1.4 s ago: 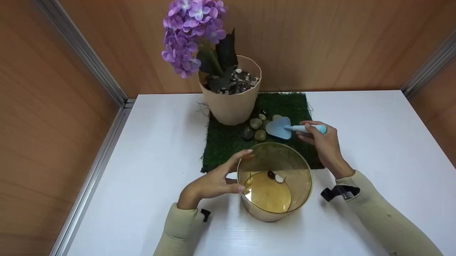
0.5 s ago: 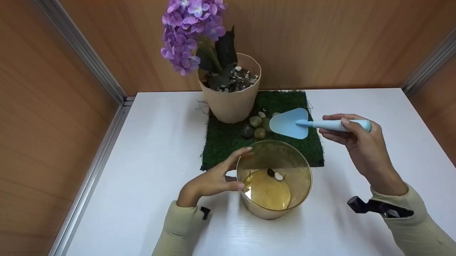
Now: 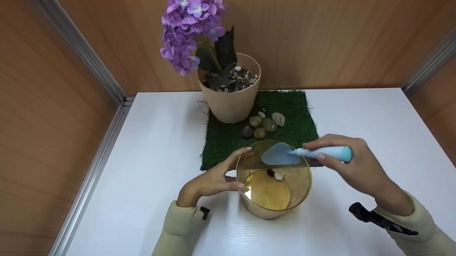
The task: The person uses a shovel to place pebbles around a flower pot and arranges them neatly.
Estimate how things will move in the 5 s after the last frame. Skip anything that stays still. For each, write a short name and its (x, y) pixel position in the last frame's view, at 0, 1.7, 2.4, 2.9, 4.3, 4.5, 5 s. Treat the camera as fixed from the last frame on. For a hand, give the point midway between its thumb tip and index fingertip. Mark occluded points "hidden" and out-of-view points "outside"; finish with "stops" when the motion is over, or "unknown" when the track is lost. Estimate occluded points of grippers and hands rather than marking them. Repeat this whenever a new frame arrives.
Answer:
light blue toy shovel: (302, 153) (279, 188) (278, 191) (286, 181) (299, 156) (305, 144) (313, 127)
small black pebble: (271, 173) (270, 203) (265, 205) (262, 206) (268, 173) (272, 158) (280, 135)
right hand: (308, 151) (272, 190) (272, 190) (291, 167) (315, 138) (322, 128) (332, 113)

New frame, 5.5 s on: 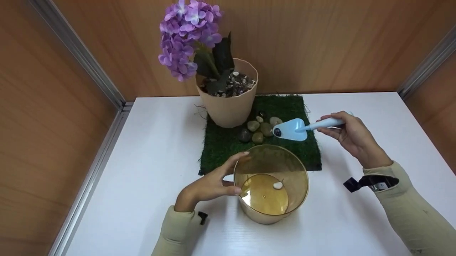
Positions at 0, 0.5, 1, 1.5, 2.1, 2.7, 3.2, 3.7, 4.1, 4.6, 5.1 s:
light blue toy shovel: (306, 128) (302, 120) (295, 119) (294, 118) (309, 116) (289, 162) (279, 178) (280, 184) (281, 188) stops
small black pebble: (277, 132) (274, 121) (271, 117) hidden hidden hidden hidden hidden hidden hidden hidden
small white pebble: (278, 186) (278, 186) (278, 186) (278, 186) (278, 186) (278, 186) (278, 186) (280, 195) (282, 202) (281, 209) (282, 209)
right hand: (325, 116) (319, 111) (308, 112) (304, 113) (329, 109) (291, 161) (272, 184) unknown

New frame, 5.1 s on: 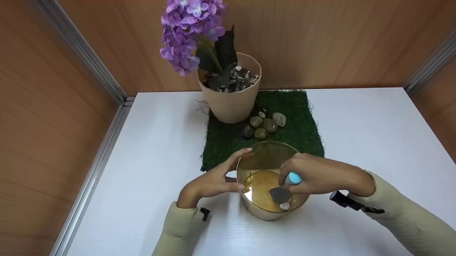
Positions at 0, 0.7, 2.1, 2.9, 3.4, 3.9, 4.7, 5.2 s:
light blue toy shovel: (285, 188) (285, 190) (284, 182) (289, 171) (305, 135) (306, 119) (301, 109) (298, 109)
small white pebble: (285, 206) (282, 209) hidden (264, 197) (274, 148) (277, 124) (277, 106) (276, 107)
right hand: (281, 189) (279, 189) (286, 171) (299, 151) (323, 119) (324, 107) (313, 105) (307, 105)

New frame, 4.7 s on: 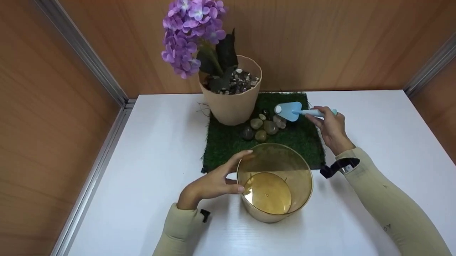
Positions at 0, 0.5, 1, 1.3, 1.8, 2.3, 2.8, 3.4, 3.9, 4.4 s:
light blue toy shovel: (301, 112) (298, 111) (298, 110) (304, 111) (322, 117) (336, 123) (339, 130) (340, 132) (343, 135) (344, 136)
right hand: (314, 107) (307, 107) (305, 107) (310, 110) (326, 119) (333, 128) (334, 138) (335, 144) (338, 149) (339, 155)

